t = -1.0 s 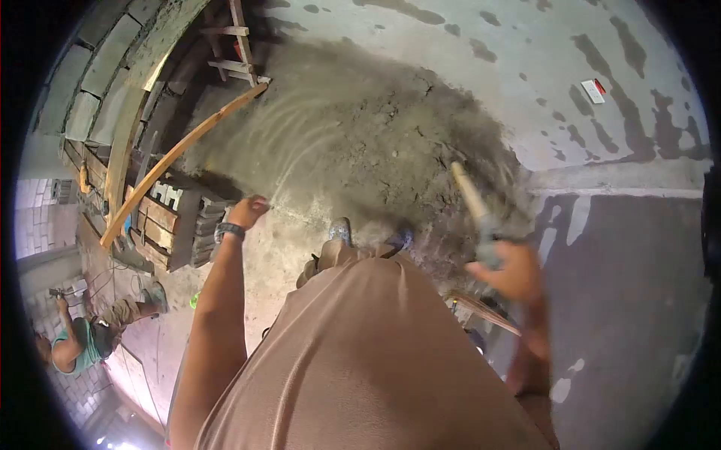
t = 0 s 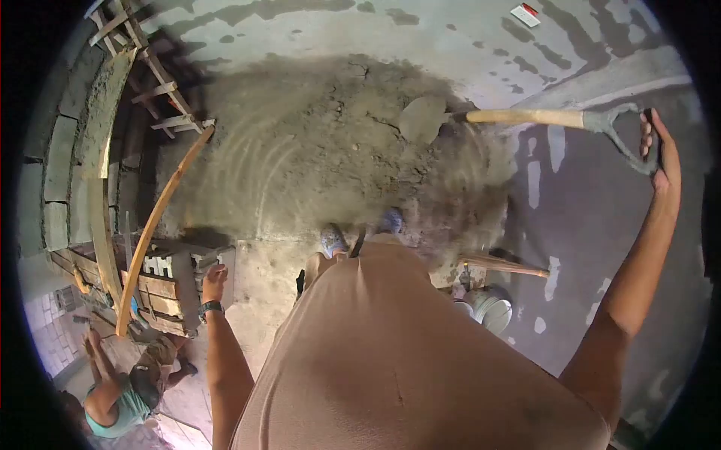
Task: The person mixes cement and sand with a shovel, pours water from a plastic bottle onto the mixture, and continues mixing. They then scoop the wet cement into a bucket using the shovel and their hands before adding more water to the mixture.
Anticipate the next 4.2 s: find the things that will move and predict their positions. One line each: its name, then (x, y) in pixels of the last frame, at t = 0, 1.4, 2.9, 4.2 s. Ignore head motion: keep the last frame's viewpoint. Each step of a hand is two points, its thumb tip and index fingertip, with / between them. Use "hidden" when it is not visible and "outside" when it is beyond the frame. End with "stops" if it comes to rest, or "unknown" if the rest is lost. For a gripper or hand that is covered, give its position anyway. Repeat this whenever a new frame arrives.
wooden-shafted shovel with grey D-grip: (527, 117) (395, 153) (386, 117) (386, 117)
cement-stained bucket with dark interior: hidden hidden (478, 343) (454, 322)
left hand: (224, 268)/(224, 265) (222, 257)/(222, 255) (311, 238)/(307, 230) (429, 328)/(427, 319)
right hand: (647, 108)/(639, 113) (403, 186)/(414, 175) (444, 366)/(439, 368) (449, 338)/(442, 340)

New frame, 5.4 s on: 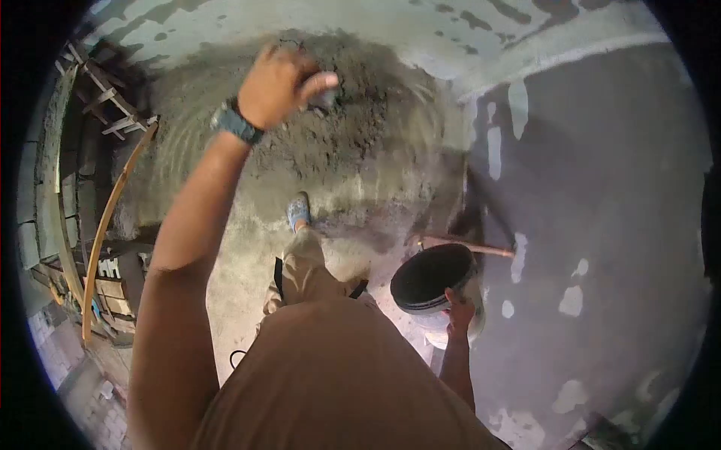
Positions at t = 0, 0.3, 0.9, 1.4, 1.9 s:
wooden-shafted shovel with grey D-grip: (321, 101) (266, 119) (243, 120) stops
cement-stained bucket with dark interior: (437, 290) (413, 200) (422, 92) (415, 73) (414, 57)
left hand: (335, 75)/(316, 61) (219, 89)/(207, 115) (169, 88)/(168, 120) (155, 142)/(148, 145) (320, 337)/(327, 339)
right hand: (451, 286)/(454, 291) (422, 202)/(434, 208) (449, 51)/(444, 58) (403, 29)/(412, 37) (392, 27)/(413, 28)

